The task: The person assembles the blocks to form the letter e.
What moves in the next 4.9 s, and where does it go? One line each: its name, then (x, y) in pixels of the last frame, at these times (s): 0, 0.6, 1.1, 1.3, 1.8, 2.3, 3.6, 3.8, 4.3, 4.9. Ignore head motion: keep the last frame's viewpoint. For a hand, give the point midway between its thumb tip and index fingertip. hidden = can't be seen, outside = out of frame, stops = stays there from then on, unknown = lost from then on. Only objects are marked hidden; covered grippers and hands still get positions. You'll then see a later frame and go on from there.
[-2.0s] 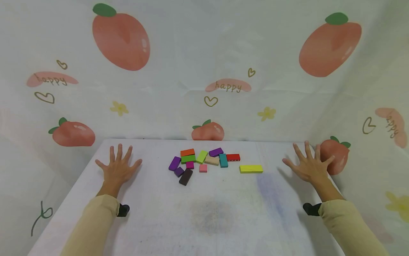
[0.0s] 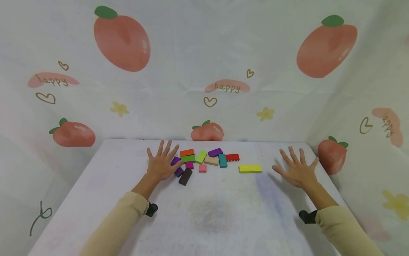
long yellow block: (251, 169) (251, 169) (251, 169) (251, 169) (250, 169) (251, 172) (249, 181) (249, 183) (246, 186) (244, 187)
beige wooden block: (212, 161) (212, 161) (212, 161) (212, 161) (213, 163) (215, 166) (226, 182) (226, 182) (226, 184) (227, 187)
left hand: (178, 155) (198, 162) unknown
right hand: (277, 159) (266, 165) (258, 174) (256, 176) (254, 180) (255, 183) (254, 196) (253, 197) (249, 201) (248, 203)

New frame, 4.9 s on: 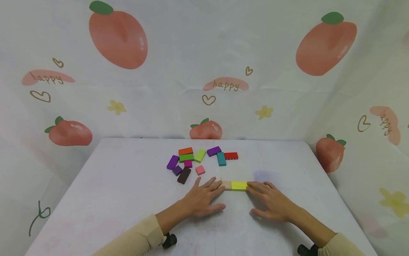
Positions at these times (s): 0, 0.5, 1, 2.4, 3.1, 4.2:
small light pink block: (200, 170) (200, 170) (200, 170) (201, 172) (207, 183) (210, 184)

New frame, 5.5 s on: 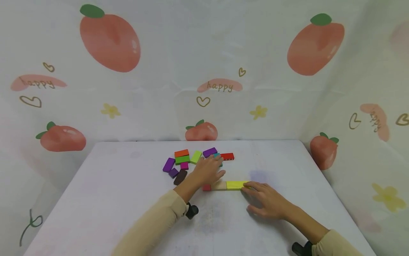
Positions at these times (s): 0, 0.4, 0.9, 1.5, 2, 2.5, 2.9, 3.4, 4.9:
red block: (228, 156) (228, 156) (228, 156) (231, 162) (237, 169) (241, 170) (243, 172) (245, 173) hidden
left hand: (223, 167) (225, 163) (227, 164) (229, 170) (233, 175) (241, 179) (242, 179) (245, 184) unknown

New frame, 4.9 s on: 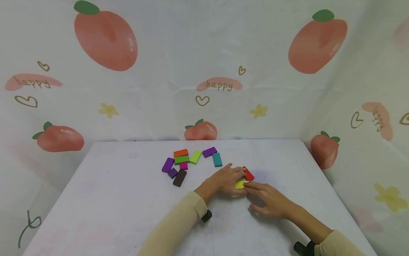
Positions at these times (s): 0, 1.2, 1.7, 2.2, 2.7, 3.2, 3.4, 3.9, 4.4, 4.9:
teal block: (217, 160) (217, 160) (219, 161) (224, 164) (227, 164) (230, 162) (231, 162) (233, 162) stops

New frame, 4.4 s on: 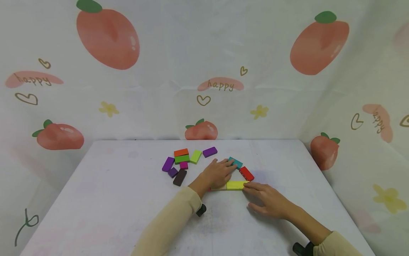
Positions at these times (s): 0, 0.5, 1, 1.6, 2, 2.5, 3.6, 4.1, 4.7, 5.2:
purple rectangular block: (210, 151) (210, 151) (210, 151) (210, 151) (211, 152) (213, 154) (220, 160) stops
left hand: (233, 171) (233, 171) (233, 171) (220, 162) (208, 160) (208, 162) (214, 167) (213, 166) unknown

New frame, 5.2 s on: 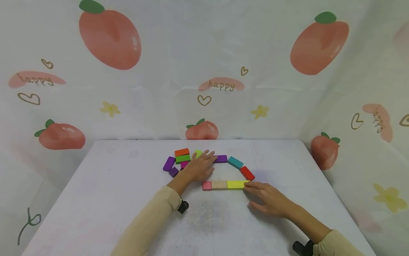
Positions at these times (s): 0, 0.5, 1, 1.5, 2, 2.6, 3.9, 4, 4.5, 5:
lime green block: (197, 154) (198, 155) (200, 157) (203, 161) stops
left hand: (213, 163) (195, 159) (197, 162) (198, 166) (201, 166) (203, 166) (187, 162) (184, 163) (180, 176) (179, 181)

